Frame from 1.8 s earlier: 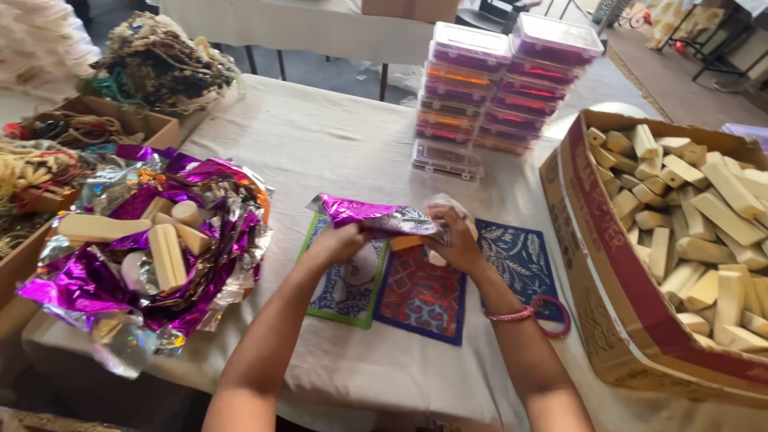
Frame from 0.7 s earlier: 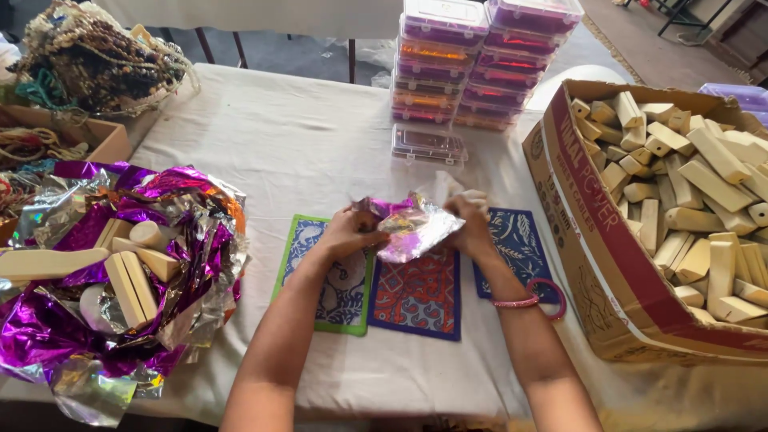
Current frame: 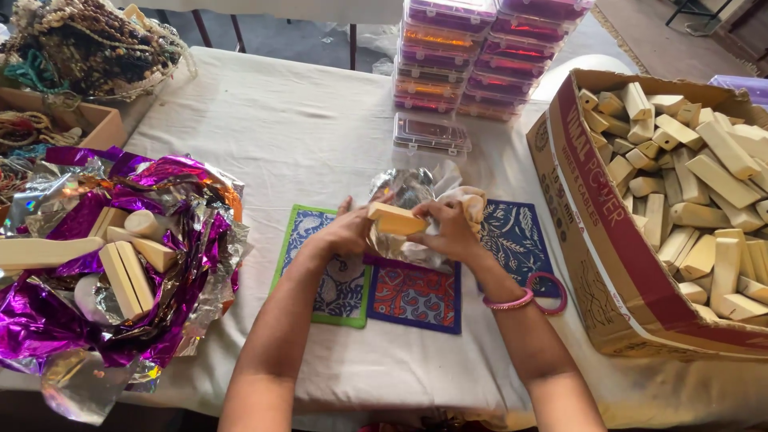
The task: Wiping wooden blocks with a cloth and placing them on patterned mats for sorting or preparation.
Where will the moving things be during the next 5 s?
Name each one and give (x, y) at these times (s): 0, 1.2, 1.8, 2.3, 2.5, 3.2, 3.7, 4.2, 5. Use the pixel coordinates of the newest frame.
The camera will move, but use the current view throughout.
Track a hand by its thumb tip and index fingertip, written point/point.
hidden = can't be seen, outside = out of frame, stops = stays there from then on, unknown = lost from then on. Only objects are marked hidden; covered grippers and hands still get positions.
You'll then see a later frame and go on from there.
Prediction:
pale wooden block: (397, 220) (402, 240) hidden hidden hidden hidden hidden hidden hidden
white wiping cloth: (466, 209) (516, 205) stops
left hand: (378, 254)/(394, 193) (393, 255)/(402, 227) (408, 253)/(414, 232) (403, 234)/(405, 226) (403, 225)/(406, 220) (401, 217)/(392, 215) (396, 255)/(396, 235) (400, 256)/(393, 242) (401, 242)/(394, 231)
right hand: (411, 237)/(417, 211) (409, 235)/(423, 230) (425, 263)/(421, 256) (420, 227)/(419, 218) (425, 216)/(422, 205) (407, 251)/(404, 231) (405, 245)/(409, 230) (411, 252)/(411, 239) (414, 237)/(410, 231)

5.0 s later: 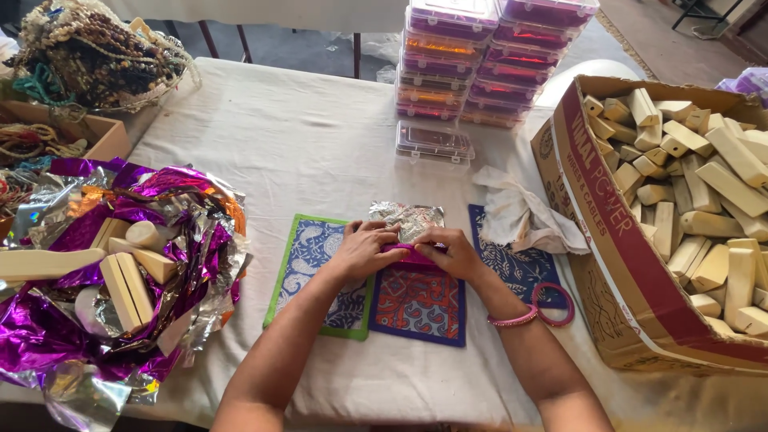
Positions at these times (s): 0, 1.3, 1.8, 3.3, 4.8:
right hand: (418, 249)/(414, 243) (435, 225)/(438, 227) (422, 229)/(426, 218) (420, 254)/(414, 228) (413, 261)/(409, 236)

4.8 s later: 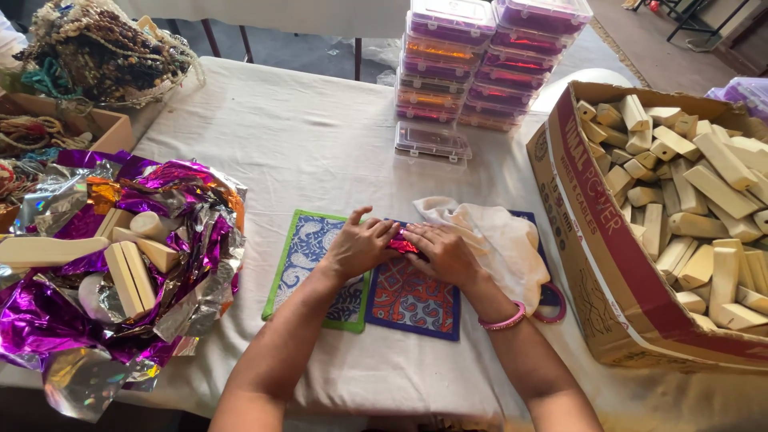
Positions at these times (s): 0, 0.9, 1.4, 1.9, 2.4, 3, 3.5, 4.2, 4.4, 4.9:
purple and silver foil sheet: (403, 242) (399, 234) (395, 235) (394, 234) (422, 161) stops
left hand: (399, 255)/(395, 225) (404, 176)/(407, 148) (410, 170)/(414, 150) (411, 169)/(410, 149) (398, 145)/(397, 121) (413, 161)/(408, 144) (413, 158)/(409, 154) (400, 151)/(391, 142) (412, 153)/(400, 140) (415, 176)/(401, 159)
right hand: (409, 256)/(406, 231) (422, 247)/(411, 226) (420, 247)/(408, 227) (419, 246)/(407, 227) (438, 174)/(436, 153) (430, 166)/(427, 161) (429, 166)/(429, 162) (439, 156)/(445, 153) (445, 152)/(451, 154) (430, 181)/(443, 161)

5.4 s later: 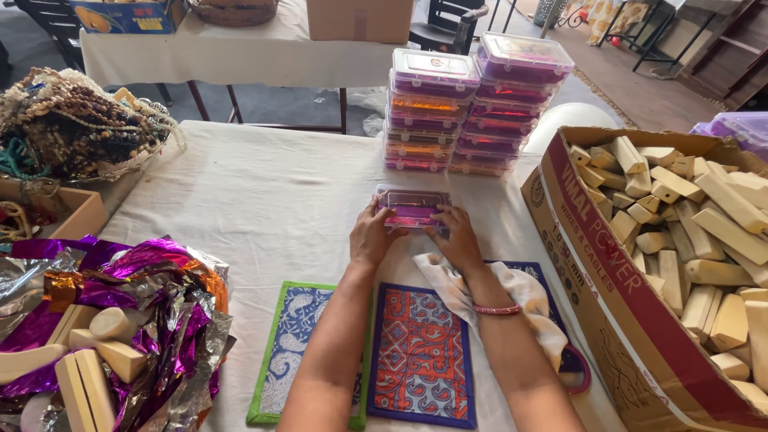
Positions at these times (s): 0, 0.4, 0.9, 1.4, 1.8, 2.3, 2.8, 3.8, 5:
white wiping cloth: (506, 300) (506, 300) (506, 300) (506, 300) (506, 300) (506, 300) (506, 300) (506, 300) (486, 280)
clear plastic hinged box: (413, 209) (414, 208) (412, 198) (425, 67) (426, 56) stops
pale wooden block: hidden hidden hidden hidden hidden hidden hidden outside (391, 249)
left hand: (406, 232)/(393, 210) (409, 230)/(390, 197) (403, 219)/(392, 198) (395, 216)/(371, 185) (393, 222)/(374, 186) (398, 227)/(380, 192) (396, 251)/(376, 253) (400, 265)/(392, 254) (399, 250)/(397, 239)
right hand: (426, 229)/(433, 217) (424, 236)/(433, 215) (434, 223)/(432, 204) (458, 87)/(461, 67) (458, 74)/(431, 47) (491, 102)/(491, 75) (700, 223)/(741, 223) outside (441, 252)/(466, 235)

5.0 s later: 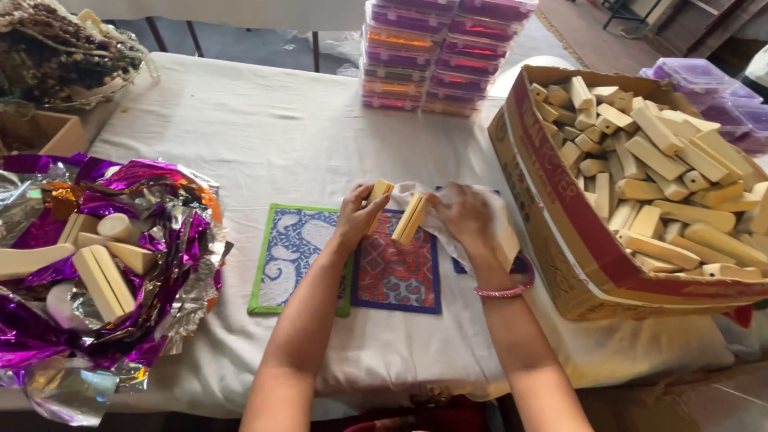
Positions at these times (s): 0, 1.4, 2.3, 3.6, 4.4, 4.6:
white wiping cloth: (470, 224) (376, 218) (386, 213) (391, 222) (388, 241) (385, 237)
pale wooden block: (379, 196) (366, 203) (375, 207) (378, 219) (348, 200) (357, 197)
left hand: (387, 197)/(385, 187) (371, 188)/(382, 177) (377, 186)/(388, 177) (371, 189)/(390, 184) (351, 184)/(349, 174) (347, 183)/(360, 173)
right hand: (428, 199)/(451, 183) (376, 221)/(369, 203) (394, 207)/(389, 178) (391, 212)/(388, 196) (381, 241)/(374, 233) (381, 236)/(372, 223)

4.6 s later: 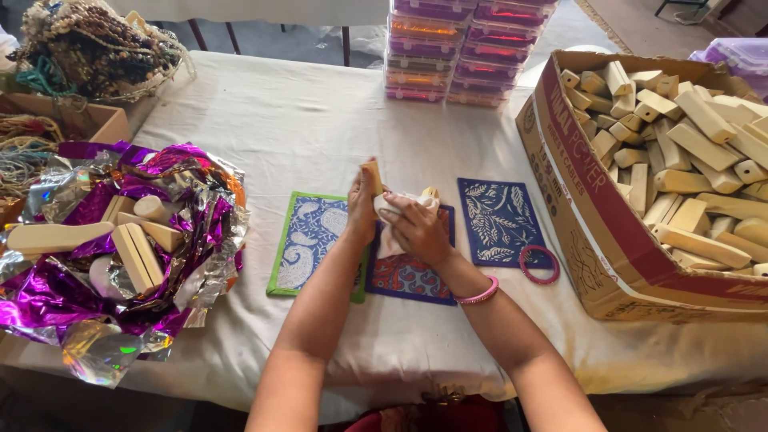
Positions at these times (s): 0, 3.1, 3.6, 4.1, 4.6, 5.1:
white wiping cloth: (397, 220) (405, 233) (400, 235) (411, 214) (415, 187) (408, 192)
pale wooden block: (373, 182) (405, 198) (396, 200) (407, 180) (403, 181) (400, 181)
right hand: (394, 219)/(385, 206) (399, 200)/(403, 174) (390, 204)/(392, 176) (400, 189)/(426, 170) (413, 183)/(410, 159) (413, 188)/(408, 167)

